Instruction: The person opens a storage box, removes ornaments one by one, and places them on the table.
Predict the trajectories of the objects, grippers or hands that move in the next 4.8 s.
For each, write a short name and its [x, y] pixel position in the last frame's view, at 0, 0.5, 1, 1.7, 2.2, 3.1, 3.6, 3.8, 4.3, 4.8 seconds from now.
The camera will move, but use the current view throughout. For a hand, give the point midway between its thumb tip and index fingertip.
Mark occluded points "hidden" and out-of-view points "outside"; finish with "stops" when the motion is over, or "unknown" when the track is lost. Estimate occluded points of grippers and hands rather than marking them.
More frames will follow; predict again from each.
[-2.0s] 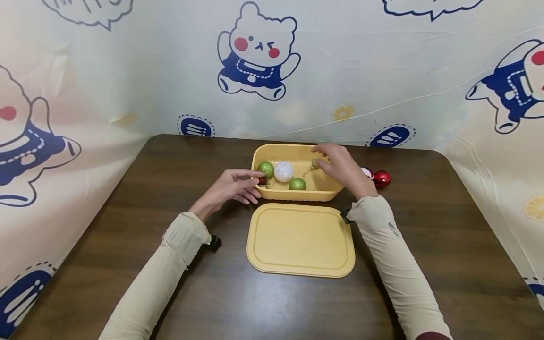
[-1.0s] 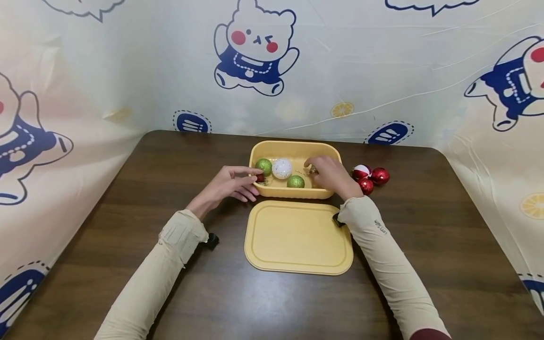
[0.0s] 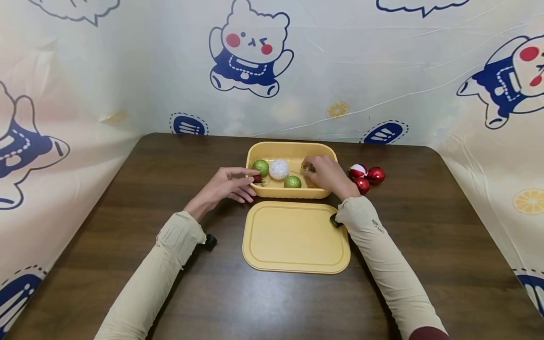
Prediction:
small gold ornament: [309, 167] [310, 159] [314, 154] [332, 163] [353, 165] [383, 179] [375, 185] stops
right hand: [295, 170] [297, 160] [303, 156] [322, 166] [342, 167] [373, 179] [366, 188] [366, 185] [369, 180] [354, 172]

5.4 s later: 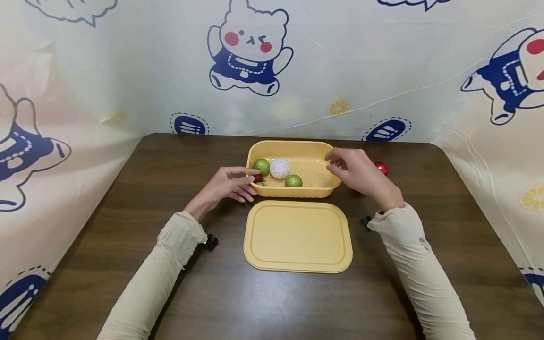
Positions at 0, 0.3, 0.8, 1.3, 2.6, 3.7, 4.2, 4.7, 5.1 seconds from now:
green glitter ball ornament: [293, 182] [293, 182] [293, 182] [292, 182] [298, 178] [310, 168] [319, 162] [335, 161] [356, 161]
right hand: [319, 164] [304, 164] [292, 169] [285, 177] [289, 175] [302, 164] [311, 158] [327, 158] [349, 155]

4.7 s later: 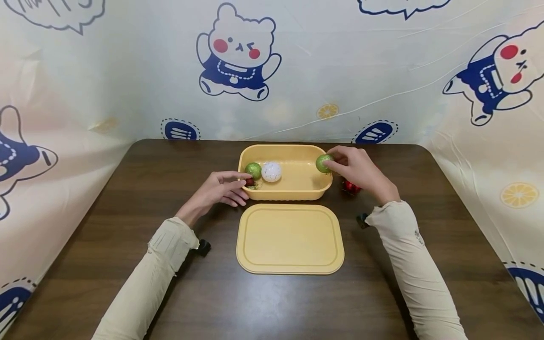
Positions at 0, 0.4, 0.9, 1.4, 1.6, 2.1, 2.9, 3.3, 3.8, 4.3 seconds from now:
green glitter ball ornament: [325, 163] [345, 163] [370, 157] [386, 162] [389, 165] [386, 171] stops
right hand: [317, 160] [338, 157] [365, 154] [382, 159] [383, 163] [379, 168] [378, 168] [380, 162] [363, 157] [333, 153]

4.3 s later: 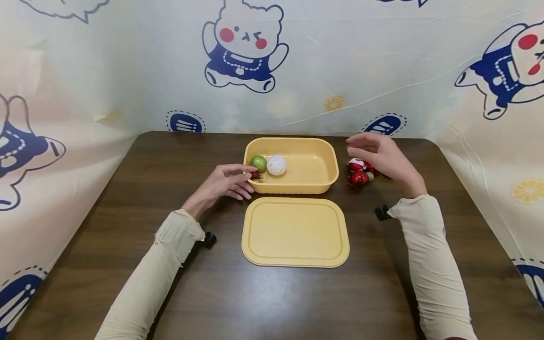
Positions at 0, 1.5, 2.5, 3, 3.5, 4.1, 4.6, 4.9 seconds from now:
white speckled ball ornament: [276, 165] [276, 165] [275, 165] [277, 173] [279, 175] [280, 168] [287, 160] [289, 157]
right hand: [341, 147] [293, 150] [270, 163] [275, 175] [269, 173] [271, 166] [277, 159] [280, 156]

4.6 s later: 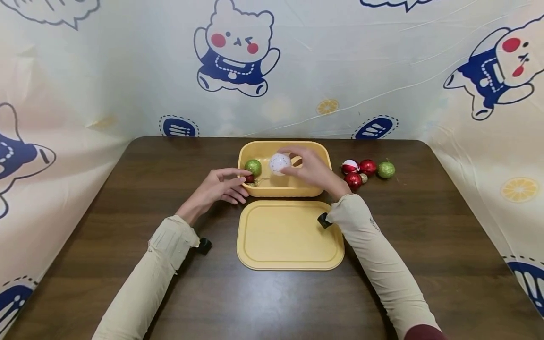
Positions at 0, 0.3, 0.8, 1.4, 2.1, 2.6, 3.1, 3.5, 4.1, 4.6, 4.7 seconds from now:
white speckled ball ornament: [280, 163] [283, 160] [291, 160] [318, 163] [353, 164] [381, 167] [378, 178] [378, 180] stops
right hand: [271, 162] [274, 159] [284, 159] [310, 162] [347, 162] [373, 166] [370, 176] [370, 178] [371, 178] [371, 173] [369, 172]

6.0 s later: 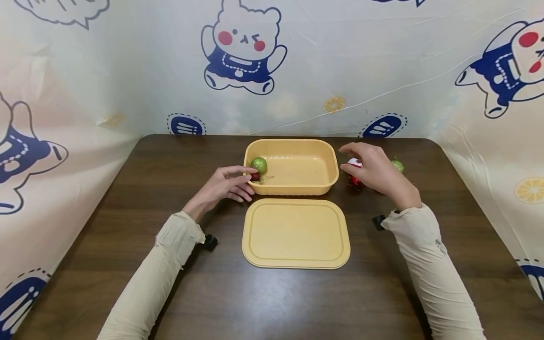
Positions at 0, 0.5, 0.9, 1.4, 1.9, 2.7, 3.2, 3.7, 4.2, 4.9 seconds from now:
green glitter ball ornament: [259, 166] [259, 166] [259, 166] [259, 166] [266, 176] [267, 173] [266, 173] [264, 171] [265, 166] [283, 157]
right hand: [333, 159] [297, 156] [274, 162] [254, 165] [251, 176] [253, 174] [252, 172] [251, 170] [253, 164] [272, 157]

